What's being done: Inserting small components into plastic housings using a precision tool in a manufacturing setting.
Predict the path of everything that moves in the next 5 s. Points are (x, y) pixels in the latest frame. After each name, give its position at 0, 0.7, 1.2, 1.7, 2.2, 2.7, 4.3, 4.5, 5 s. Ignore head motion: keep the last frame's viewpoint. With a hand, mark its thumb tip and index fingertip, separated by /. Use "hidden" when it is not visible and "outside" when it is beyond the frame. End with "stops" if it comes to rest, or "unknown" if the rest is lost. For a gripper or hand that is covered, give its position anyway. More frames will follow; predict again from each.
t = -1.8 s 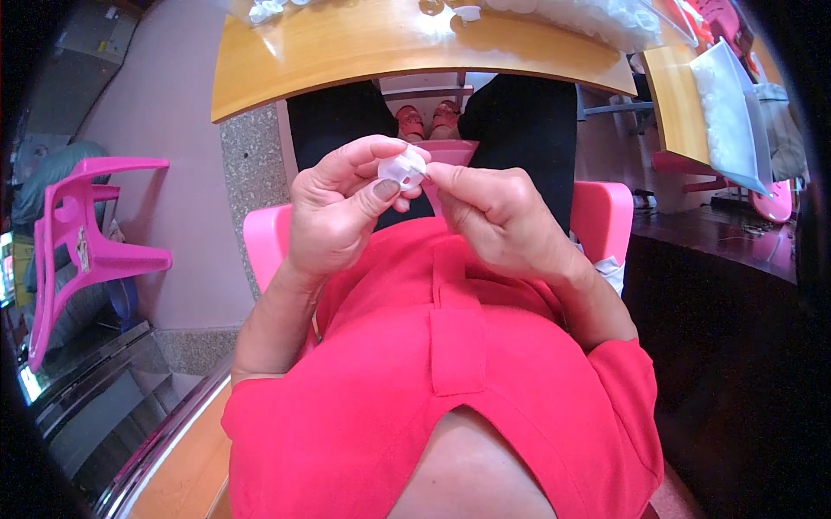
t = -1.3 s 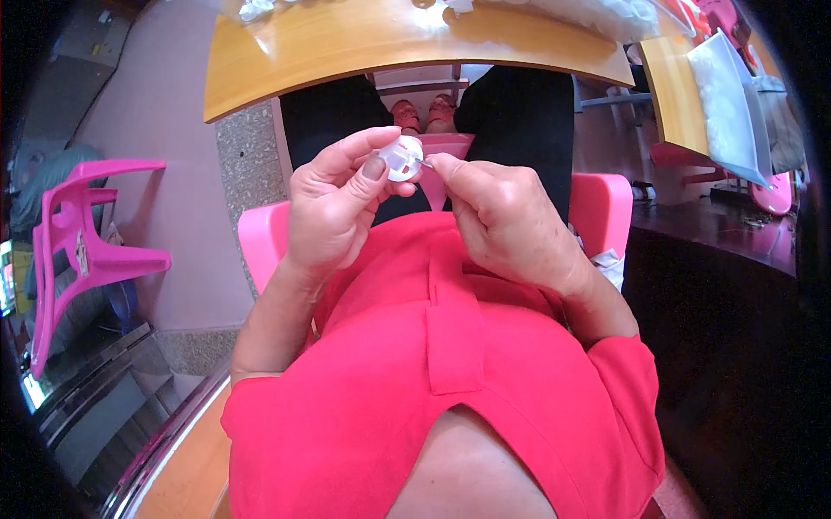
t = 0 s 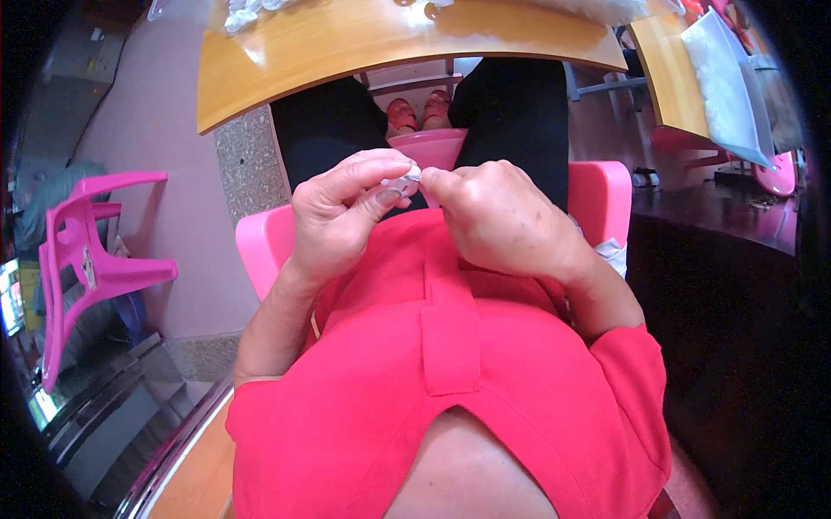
thin metal precision tool: (415, 180) (401, 157) (401, 159) (410, 176) (409, 169) (409, 182) (418, 166) stops
round white plastic housing: (403, 180) (379, 150) (383, 152) (398, 171) (396, 161) (400, 177) (402, 161) (406, 163) (416, 181)
left hand: (396, 191)/(405, 164) (365, 165)/(369, 122) (377, 168)/(375, 123) (398, 182)/(402, 153) (388, 167)/(400, 143) (391, 172)/(410, 156) (382, 150)/(404, 136) (387, 153)/(407, 139) (410, 171)/(423, 160)
right hand: (455, 201)/(437, 187) (417, 177)/(408, 183) (422, 183)/(406, 188) (443, 197)/(431, 188) (435, 190)/(434, 186) (438, 194)/(427, 194) (462, 197)/(452, 176) (461, 199)/(454, 178) (451, 199)/(451, 189)

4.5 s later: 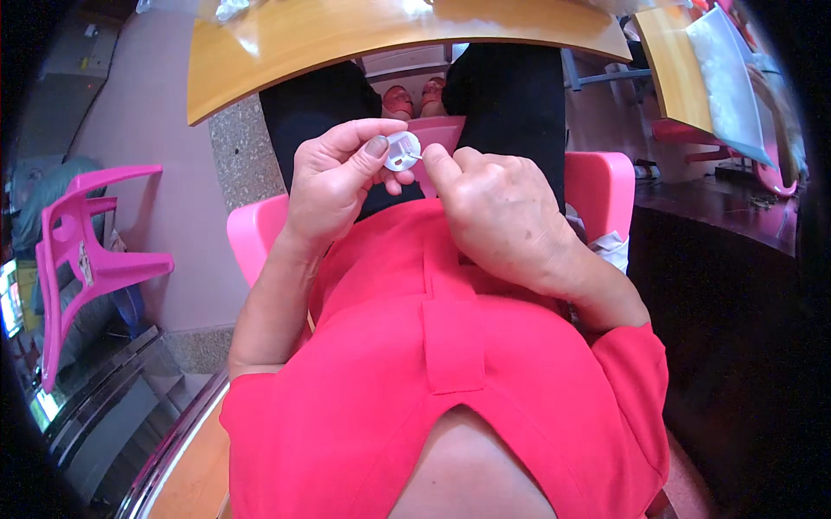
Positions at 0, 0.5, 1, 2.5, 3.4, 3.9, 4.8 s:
thin metal precision tool: (415, 156) (412, 151) (409, 146) (523, 97) (475, 109) (495, 89) (459, 50)
round white plastic housing: (401, 151) (412, 170) (393, 140) hidden hidden hidden hidden
round white plastic housing: hidden hidden hidden outside outside outside (416, 38)
left hand: (381, 141)/(403, 125) (406, 159)/(420, 148) (371, 133)/(392, 116) (578, 344)/(573, 335) (588, 325)/(579, 324) (589, 226)/(602, 211) (405, 73)/(400, 48)
right hand: (459, 189)/(452, 167) (449, 189)/(449, 179) (454, 174)/(448, 167) (528, 115)/(512, 117) (488, 126)/(476, 123) (505, 108)/(491, 108) (455, 77)/(440, 72)

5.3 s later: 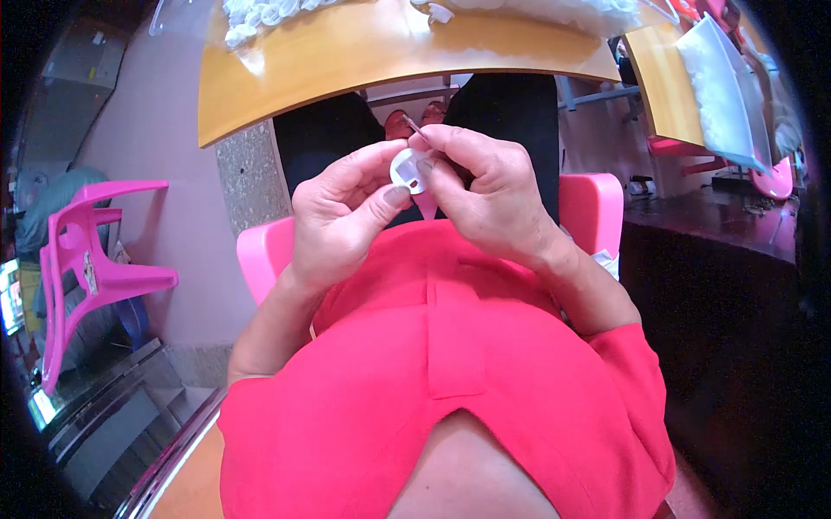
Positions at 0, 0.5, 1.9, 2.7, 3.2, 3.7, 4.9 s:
thin metal precision tool: (415, 127) (406, 191) (414, 173) (417, 191) (424, 200) hidden (408, 178)
round white plastic housing: (410, 170) (377, 191) (391, 184) (404, 202) (417, 209) (412, 199) hidden
left hand: (399, 190)/(399, 141) (382, 212)/(377, 153) (372, 186)/(386, 149) (399, 207)/(408, 178) (404, 207)/(417, 183) (391, 197)/(406, 169) unknown
right hand: (427, 162)/(416, 143) (442, 217)/(408, 180) (447, 202)/(422, 175) (452, 212)/(435, 199) (465, 226)/(455, 210) (459, 220)/(454, 205) (418, 192)/(405, 203)

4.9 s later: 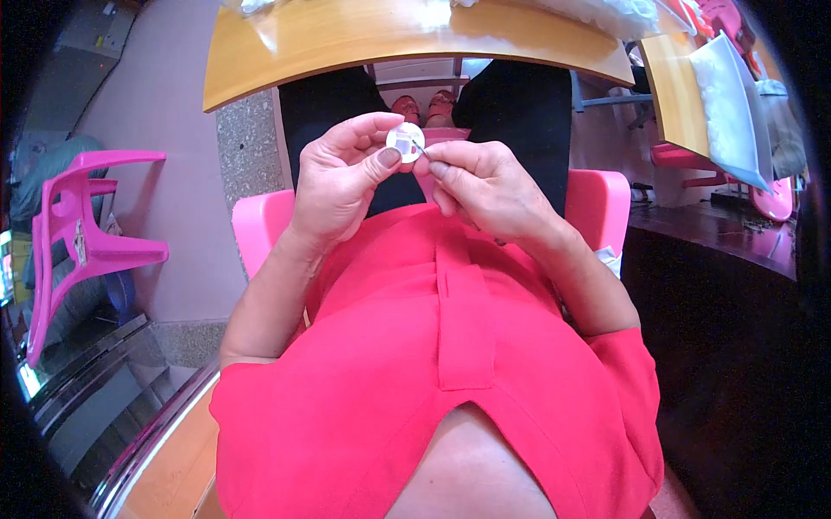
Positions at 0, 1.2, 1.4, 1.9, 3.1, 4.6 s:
thin metal precision tool: (422, 151) hidden hidden (428, 173) (425, 172) (422, 168)
round white plastic housing: hidden (429, 177) (435, 174) (415, 163) stops
right hand: (432, 166)/(416, 177) (455, 209)/(458, 199) (464, 203)/(461, 187) (461, 203)/(464, 189) (455, 192)/(457, 175) (452, 188)/(453, 179)

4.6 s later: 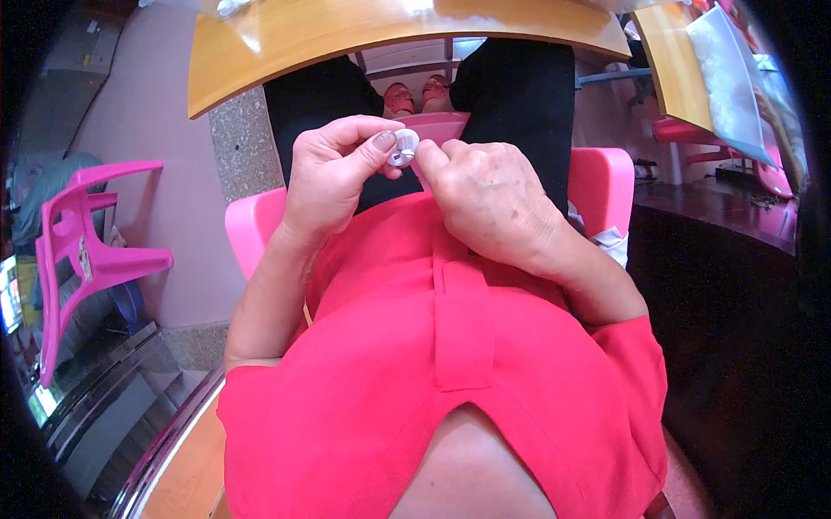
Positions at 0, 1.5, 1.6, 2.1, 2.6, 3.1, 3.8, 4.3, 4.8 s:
thin metal precision tool: (410, 154) (422, 126) (430, 123) (433, 117) (442, 102) (427, 89) (405, 147) (409, 145) (411, 136)
round white plastic housing: (403, 147) (368, 119) (295, 45) hidden hidden hidden hidden hidden hidden
round white plastic housing: hidden outside outside outside outside (400, 95) (382, 129) stops
left hand: (392, 138)/(405, 130) (341, 114)/(356, 96) (262, 49)/(276, 24) unknown
right hand: (444, 173)/(444, 164) (458, 149)/(448, 137) (465, 147)/(460, 140) (470, 142)/(474, 140) (461, 123)/(474, 131) (462, 122)/(442, 98) (437, 166)/(415, 146) (437, 165)/(410, 145) (435, 160)/(407, 157)

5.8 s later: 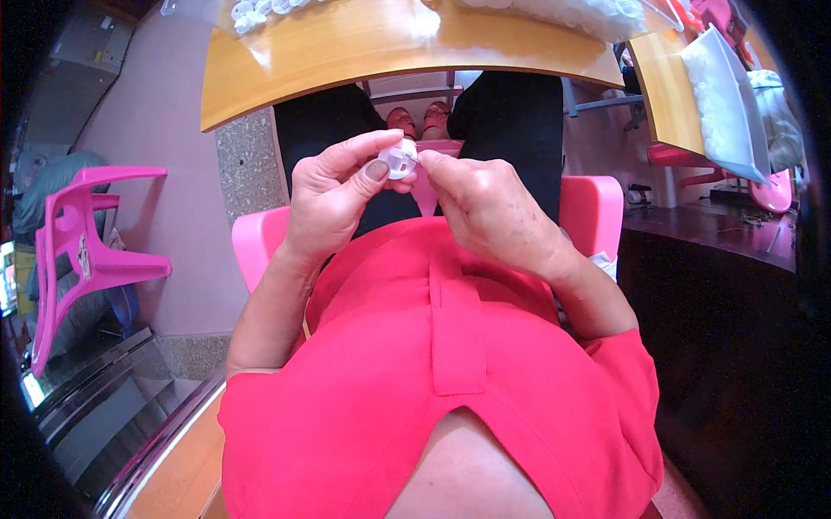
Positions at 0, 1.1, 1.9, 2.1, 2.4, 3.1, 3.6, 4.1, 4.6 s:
thin metal precision tool: (414, 157) (422, 170) (416, 154) (411, 158) (410, 158) (411, 171) (413, 175) (411, 179) hidden
round white plastic housing: (399, 160) (412, 174) (395, 149) (392, 152) (395, 153) (406, 167) (406, 166) (406, 172) (411, 193)
left hand: (384, 166)/(397, 134) (396, 176)/(413, 153) (383, 156)/(395, 125) (382, 158)/(390, 125) (388, 160)/(395, 128) (408, 176)/(411, 150) (392, 160)/(411, 139) (397, 164)/(414, 150) (410, 179)/(422, 175)
right hand: (440, 188)/(436, 178) (463, 202)/(450, 190) (429, 178)/(420, 190) (425, 177)/(413, 191) (419, 178)/(408, 189) (431, 201)/(434, 190) (437, 194)/(435, 191) (433, 201)/(434, 192) (435, 215)/(436, 203)

